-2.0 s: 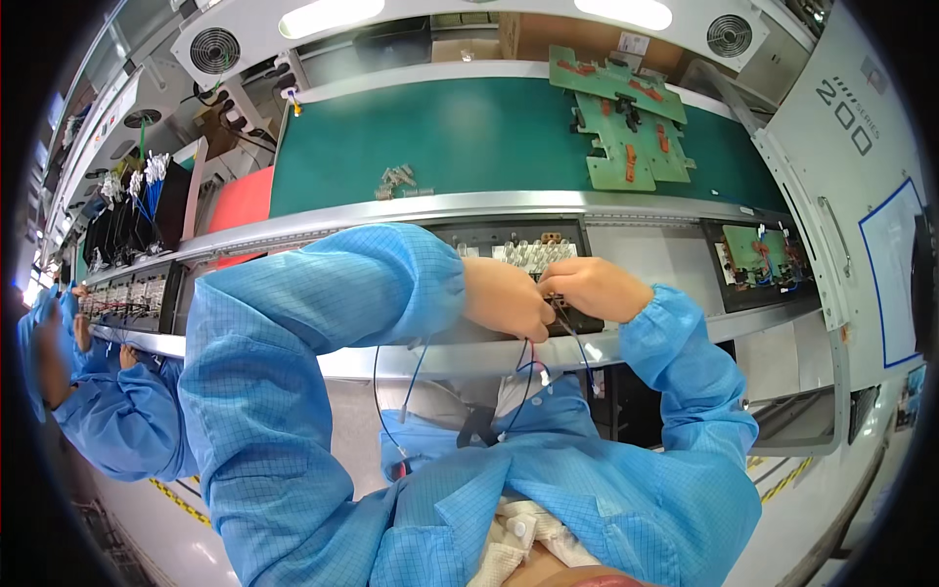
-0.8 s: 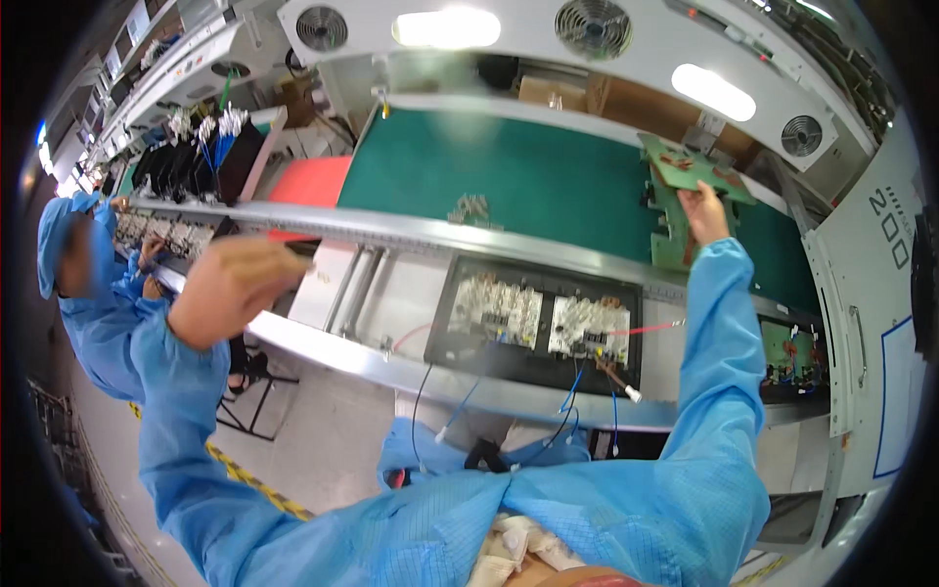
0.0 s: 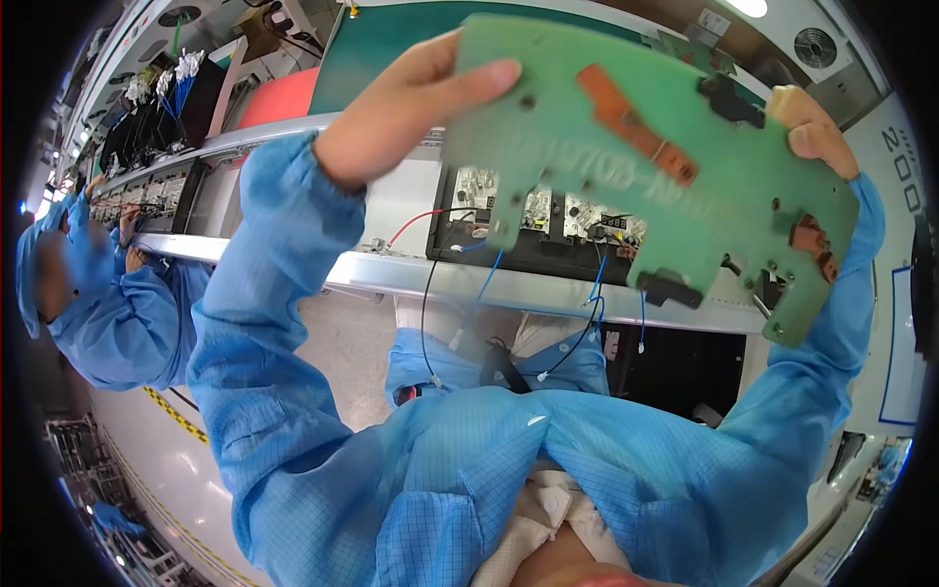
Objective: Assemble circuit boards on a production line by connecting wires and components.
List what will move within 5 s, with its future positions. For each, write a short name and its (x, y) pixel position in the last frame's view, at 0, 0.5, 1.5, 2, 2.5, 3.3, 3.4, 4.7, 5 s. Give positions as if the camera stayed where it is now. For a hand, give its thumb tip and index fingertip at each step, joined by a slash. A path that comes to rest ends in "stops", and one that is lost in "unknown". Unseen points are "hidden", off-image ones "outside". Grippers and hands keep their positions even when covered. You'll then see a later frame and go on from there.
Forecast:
green fixture cover plate with orange clamps: (646, 169) (530, 65) (546, 166) (555, 172) (568, 173) (564, 176) (561, 176) (555, 159) (543, 150)
left hand: (502, 59)/(516, 43) (353, 21)/(389, 27) (446, 98)/(438, 121) (448, 124)/(449, 123) (466, 138)/(466, 115) (464, 135)/(463, 108) (461, 135)/(460, 108) (449, 115)/(445, 91) (435, 113)/(431, 95)
right hand: (800, 125)/(786, 138) (737, 64)/(693, 50) (675, 177)/(678, 145) (661, 166)/(670, 136) (673, 175)/(669, 149) (681, 175)/(677, 148) (678, 176)/(675, 148) (686, 150)/(679, 133) (670, 144)/(670, 124)

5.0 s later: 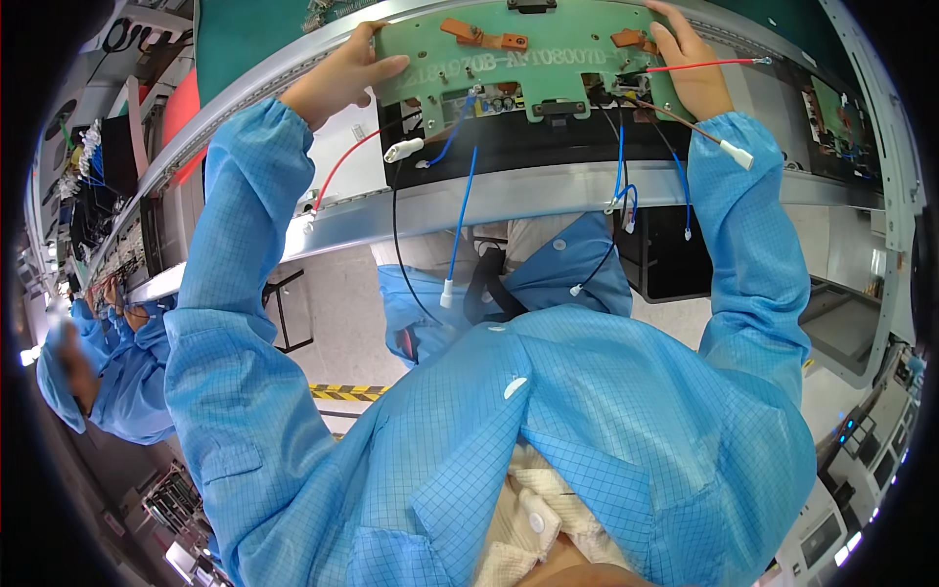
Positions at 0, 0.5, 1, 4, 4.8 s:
green fixture cover plate with orange clamps: (525, 59) (540, 69) (546, 92) (506, 48) (519, 60)
black carrier tray with circuit boards: (531, 112) (531, 112) (531, 112) (531, 112) (505, 104)
left hand: (399, 57)/(386, 40) (416, 68)/(428, 18) (427, 95)/(432, 38) (169, 386)/(151, 382) (492, 132)/(524, 102)
right hand: (657, 26)/(651, 5) (670, 44)/(659, 15) (679, 67)/(662, 33) (654, 87)/(649, 70) (616, 75)/(614, 70)

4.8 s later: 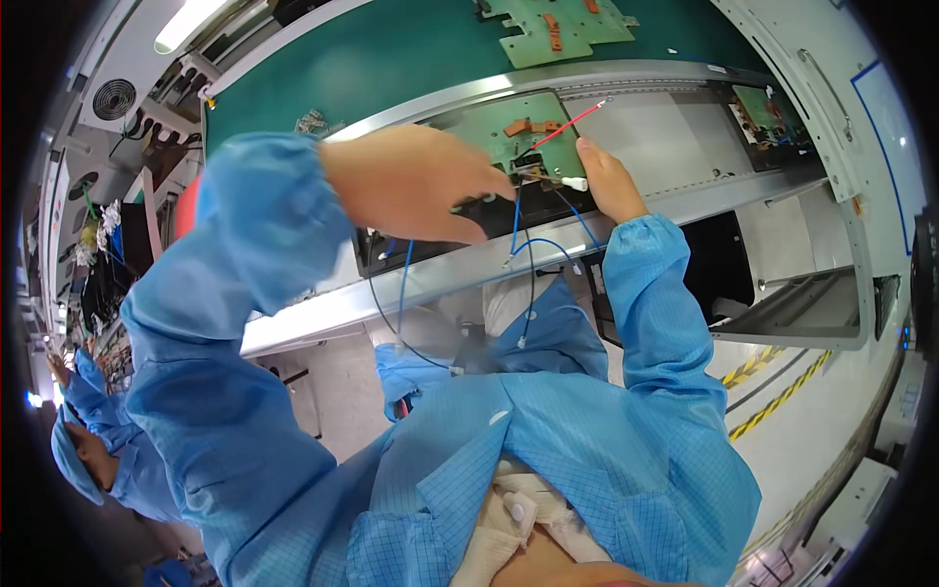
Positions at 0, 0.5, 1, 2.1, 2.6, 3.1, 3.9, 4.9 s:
green fixture cover plate with orange clamps: (484, 147) (385, 206) stops
black carrier tray with circuit boards: (477, 198) (391, 240) stops
bunch of colored wires with white terminals: (543, 183) (481, 208) (497, 208) (447, 159) (435, 159) (454, 177) (468, 158) (503, 135)
left hand: (467, 233)/(495, 193) (423, 226)/(458, 209) (446, 240)/(473, 214) (422, 184)/(416, 179) (423, 184)/(444, 134) (438, 194)/(426, 177) (467, 171)/(455, 164) (494, 144)/(488, 143)
right hand: (584, 142)/(581, 137) (562, 173)/(563, 134) (488, 229)/(489, 189) (443, 180)/(443, 170) (424, 164)/(431, 159) (422, 201)/(422, 190) (473, 194)/(468, 184) (471, 162)/(485, 171)

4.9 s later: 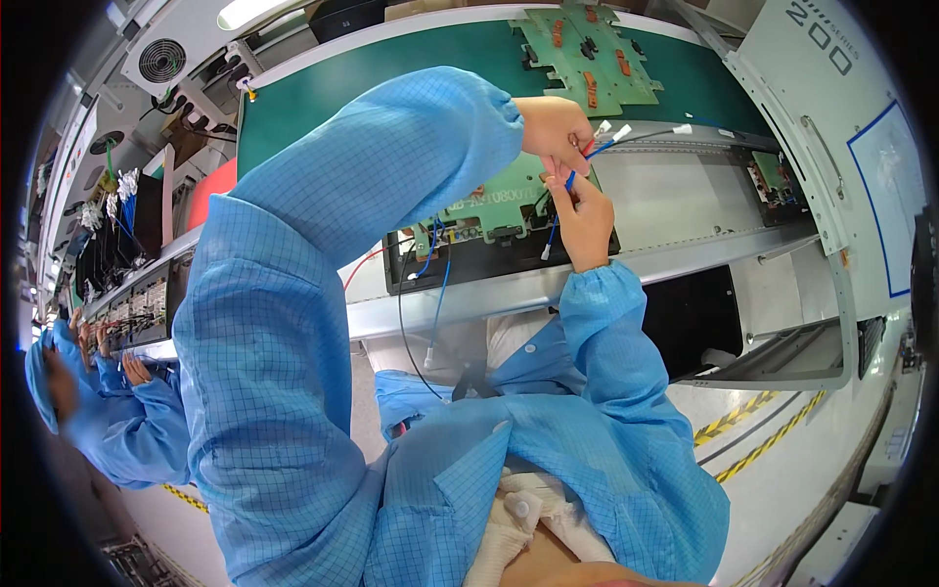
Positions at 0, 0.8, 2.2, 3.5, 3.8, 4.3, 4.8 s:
bunch of colored wires with white terminals: (578, 164) (584, 160) (577, 159) (567, 169) (576, 169) (579, 180) (594, 176)
left hand: (584, 170)/(575, 168) (587, 173)/(580, 158) (578, 191)/(556, 182) (556, 188)/(532, 194) (573, 197)/(551, 197) (556, 189)/(543, 176) (575, 161)/(570, 157)
right hand: (551, 183)/(559, 194) (573, 189)/(583, 199) (571, 195)/(580, 202) (568, 196)/(571, 207) (577, 198)/(579, 209) (576, 192)/(574, 198) (591, 201)/(596, 214)

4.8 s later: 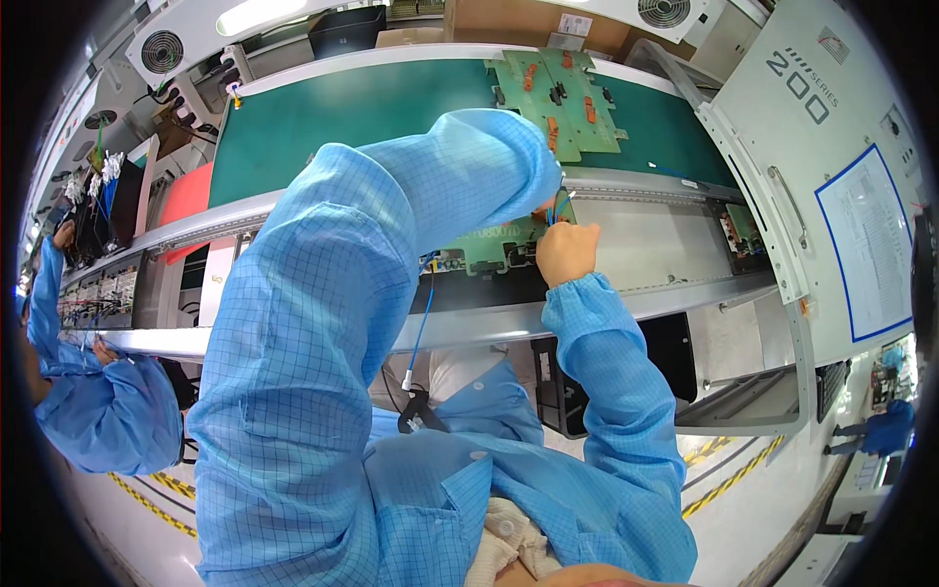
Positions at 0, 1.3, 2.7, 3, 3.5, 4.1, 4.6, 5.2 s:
bunch of colored wires with white terminals: (555, 213) (541, 214) (543, 220) (549, 226) (543, 203) (546, 207) (563, 204) (570, 199)
left hand: (537, 199)/(532, 195) (526, 214)/(519, 207) (539, 213)/(541, 206) (546, 215)/(542, 204) (450, 135)/(468, 120) (284, 228)/(294, 228) (289, 227)/(298, 226) (294, 230)/(303, 231)
right hand: (551, 238)/(555, 249) (533, 232)/(532, 243) (540, 231)/(545, 236) (580, 200)/(577, 207) (544, 174)/(544, 169) (530, 160)/(528, 162) (548, 170)/(547, 152) (554, 173)/(550, 157)

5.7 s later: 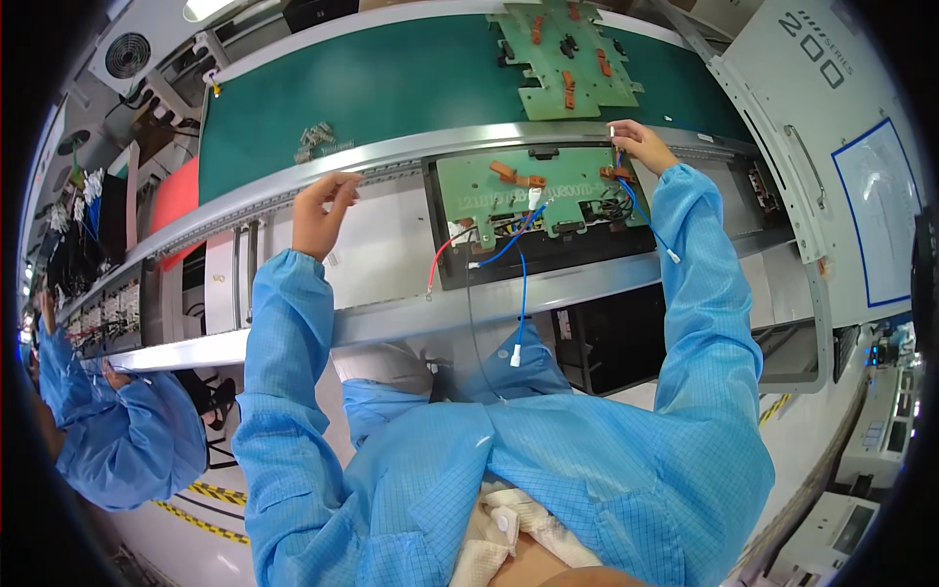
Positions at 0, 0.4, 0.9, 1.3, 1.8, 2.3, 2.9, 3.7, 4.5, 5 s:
bunch of colored wires with white terminals: (619, 166) (600, 170) (578, 177) (572, 182) (592, 189) (581, 187) stops
bunch of colored wires with white terminals: (496, 239) (496, 239) (496, 239) (496, 239) (496, 239) (496, 239) (496, 239) (475, 230) (485, 185) (503, 193)
left hand: (346, 182)/(355, 179) (320, 167)/(327, 164) (313, 172)/(321, 169) (315, 173)/(323, 169) (315, 174)/(324, 171) (317, 176)/(326, 173) (327, 189)/(334, 176) (433, 239)/(432, 229) (457, 210)/(452, 204) (484, 211)/(504, 182)
right hand: (614, 138)/(609, 125) (618, 211)/(619, 201) (614, 216)/(616, 210) (610, 226)/(610, 221) (643, 233)/(638, 238) (636, 213)/(631, 230) (626, 248)/(633, 229) (488, 219)/(488, 217) (466, 202)/(472, 199) (477, 201)/(480, 202)

